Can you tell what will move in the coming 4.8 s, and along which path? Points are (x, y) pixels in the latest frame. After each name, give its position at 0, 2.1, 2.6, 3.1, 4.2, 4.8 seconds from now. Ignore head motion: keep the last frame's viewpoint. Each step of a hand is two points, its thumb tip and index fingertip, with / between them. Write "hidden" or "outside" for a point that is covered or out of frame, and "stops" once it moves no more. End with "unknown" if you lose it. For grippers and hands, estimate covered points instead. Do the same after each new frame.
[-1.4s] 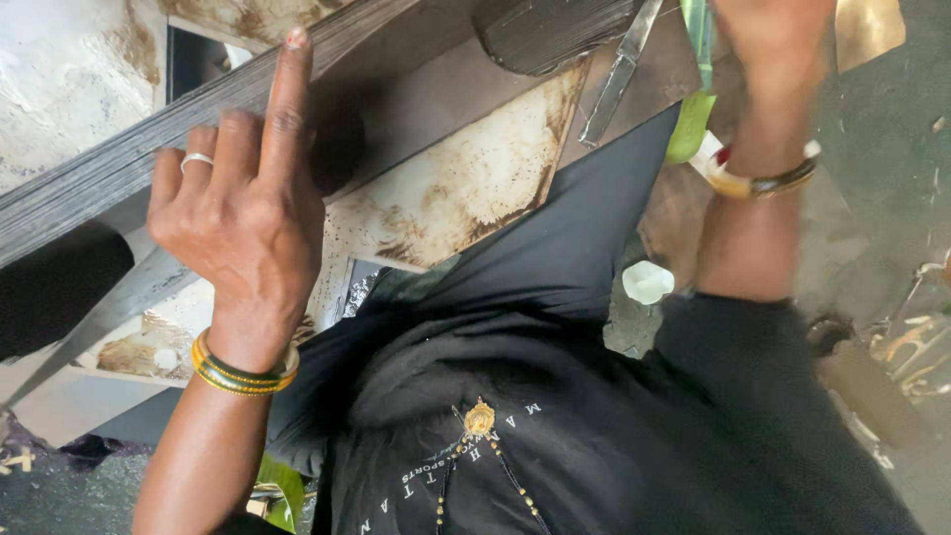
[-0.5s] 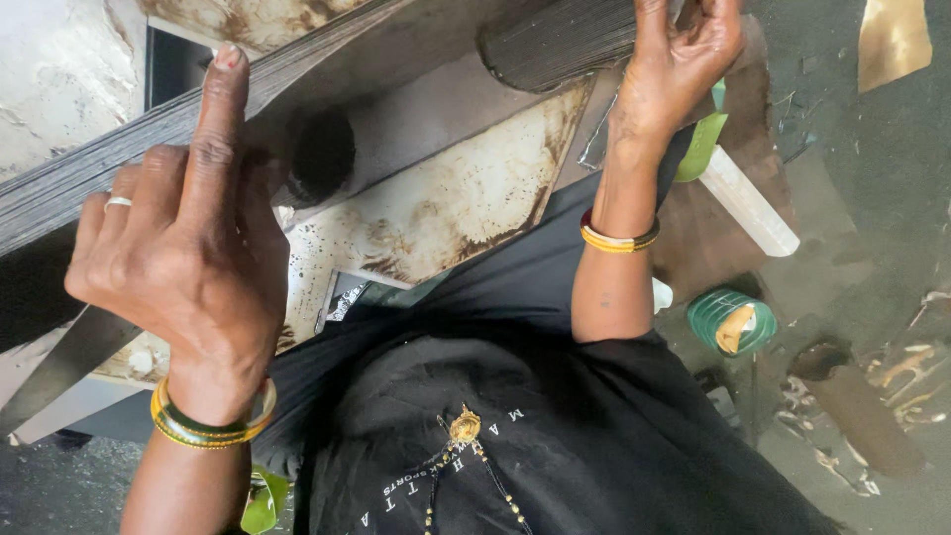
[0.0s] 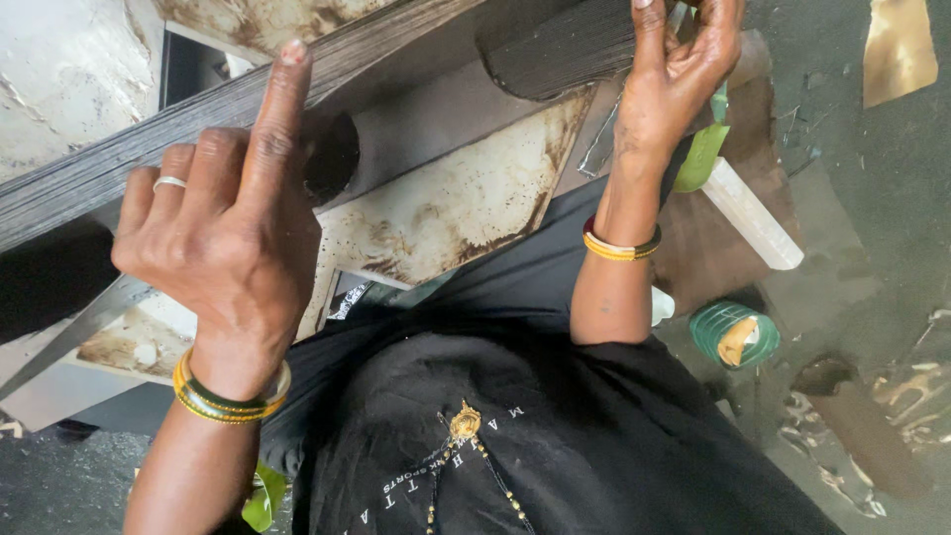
thin notched metal sheet: (364, 92) (270, 176) (322, 132) (301, 142) (299, 149) hidden
left hand: (244, 153)/(280, 65) (218, 217)/(186, 192) (199, 211)/(175, 191) (227, 213)/(172, 205) (212, 238)/(124, 181) (389, 308)/(300, 231)

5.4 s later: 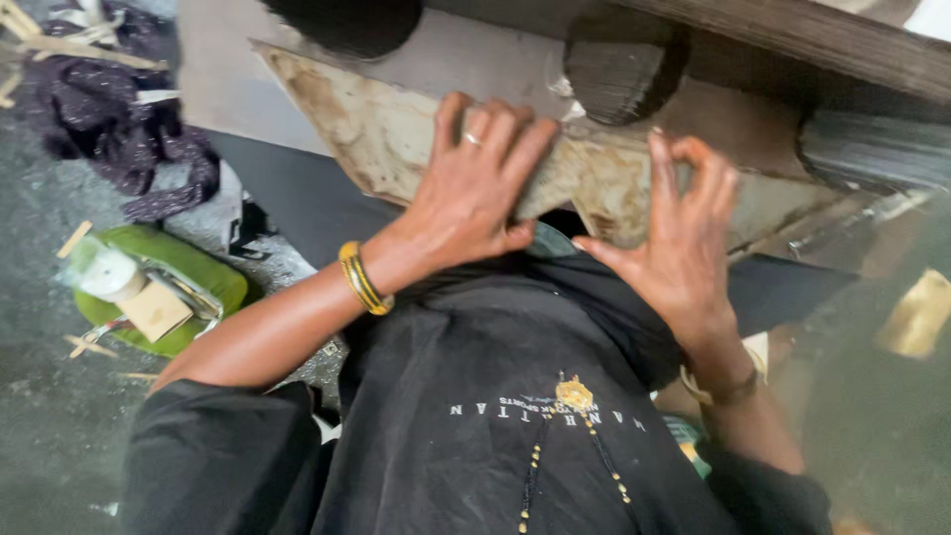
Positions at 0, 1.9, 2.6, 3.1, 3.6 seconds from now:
thin notched metal sheet: (572, 171) outside outside outside hidden
left hand: (526, 227)/(556, 130) outside outside outside (522, 99)/(592, 34)
right hand: (577, 244)/(654, 134) (773, 60)/(760, 47) (746, 81)/(788, 44) (749, 101)/(798, 42) (674, 132)/(747, 60)

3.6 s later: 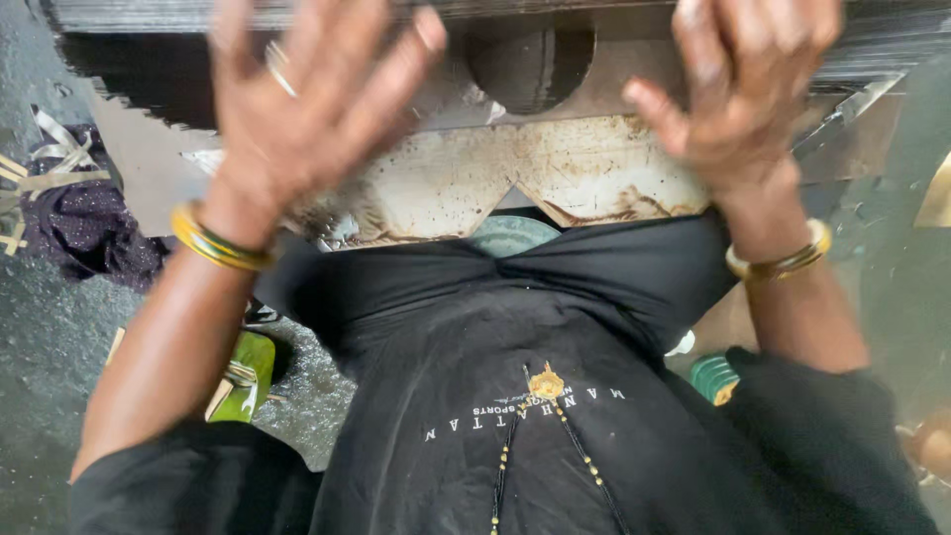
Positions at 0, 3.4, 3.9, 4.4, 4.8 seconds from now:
thin notched metal sheet: (513, 155) (646, 45) (686, 43) (689, 21) (642, 23)
left hand: (451, 138)/(483, 67) (596, 40)/outside (646, 21)/outside (640, 25)/outside (668, 43)/outside

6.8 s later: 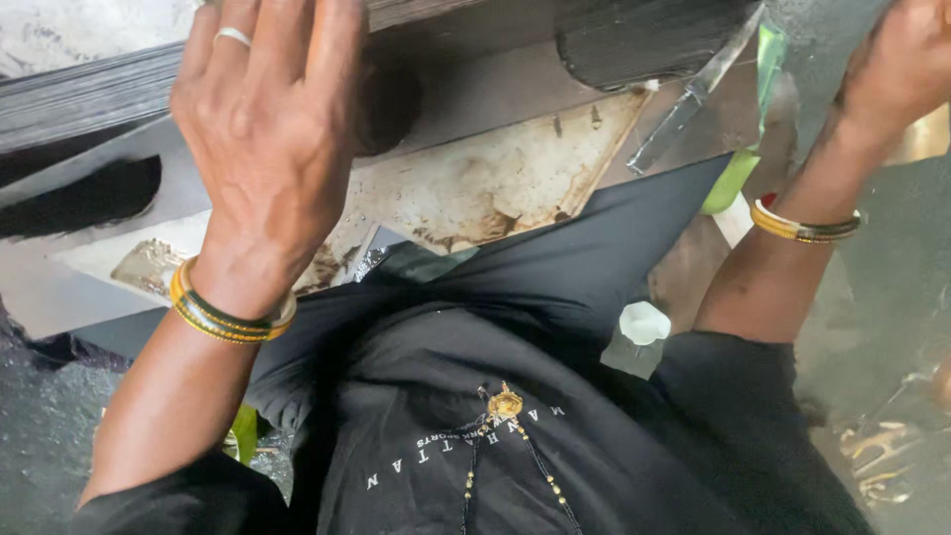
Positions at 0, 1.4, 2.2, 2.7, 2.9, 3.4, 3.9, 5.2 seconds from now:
thin notched metal sheet: (394, 52) (343, 88) (338, 106) hidden hidden hidden hidden hidden
thin notched metal sheet: (389, 190) (389, 190) (389, 190) (404, 194) (403, 195) (408, 195) (408, 192) (336, 247)
left hand: (306, 71)/(323, 11) (246, 153)/(197, 107) (238, 172)/(195, 104) (401, 272)/(338, 177) (401, 269)/(337, 174) (405, 271)/(344, 180) (405, 266)/(342, 164) (373, 283)/(343, 256)

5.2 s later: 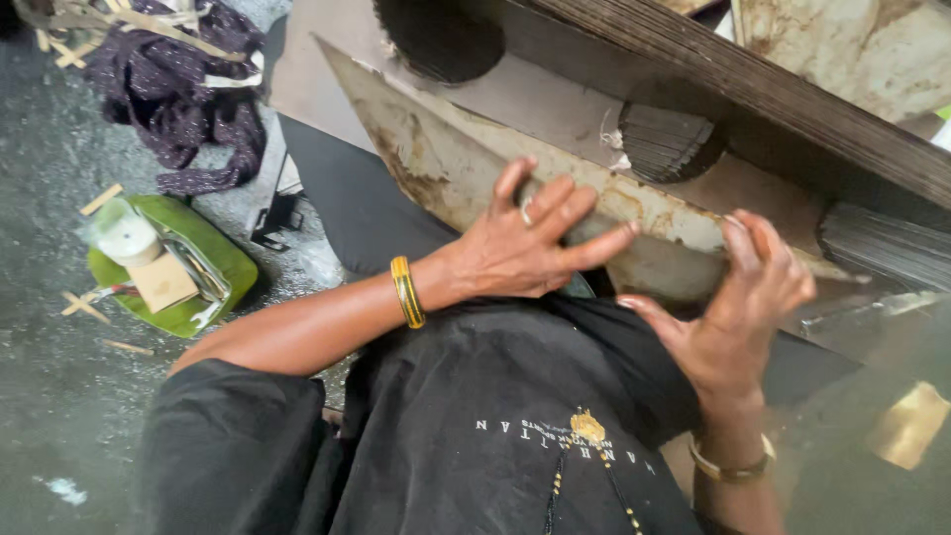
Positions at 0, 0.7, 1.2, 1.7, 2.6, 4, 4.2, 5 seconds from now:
thin notched metal sheet: (594, 208) (547, 143) (621, 40) (653, 75) (652, 59) (686, 77) (716, 75) (822, 117)
left hand: (585, 255)/(644, 225) (333, 35)/(325, 18) unknown
right hand: (619, 299)/(727, 223) (722, 267)/(749, 276) (758, 207)/(773, 200) (785, 213)/(771, 207) (761, 243)/(785, 240) (857, 191)/(877, 182) (845, 185)/(870, 181) (834, 191)/(856, 184)

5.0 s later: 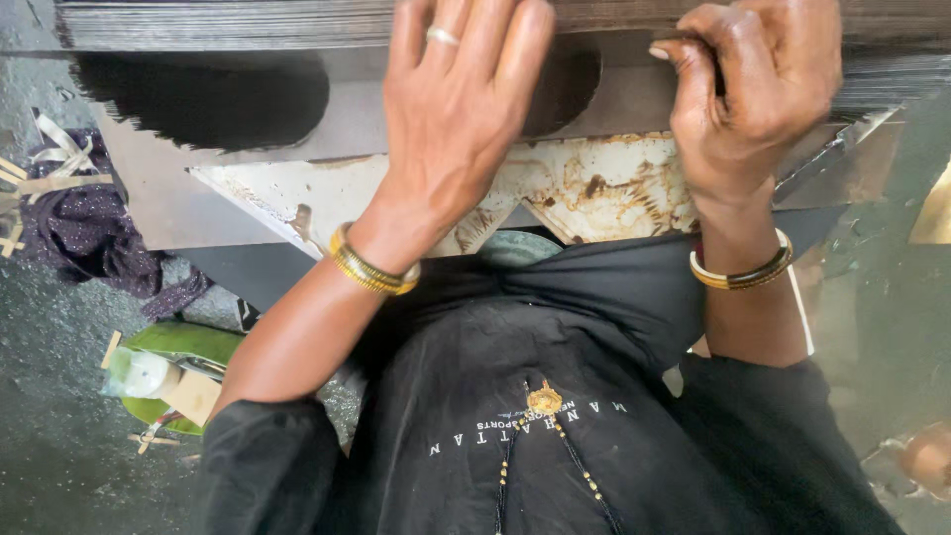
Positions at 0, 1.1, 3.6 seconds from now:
thin notched metal sheet: (557, 37) (533, 46) hidden
thin notched metal sheet: (528, 169) (528, 169) (588, 91)
right hand: (681, 63)/(690, 50) (735, 77)/(729, 9) unknown

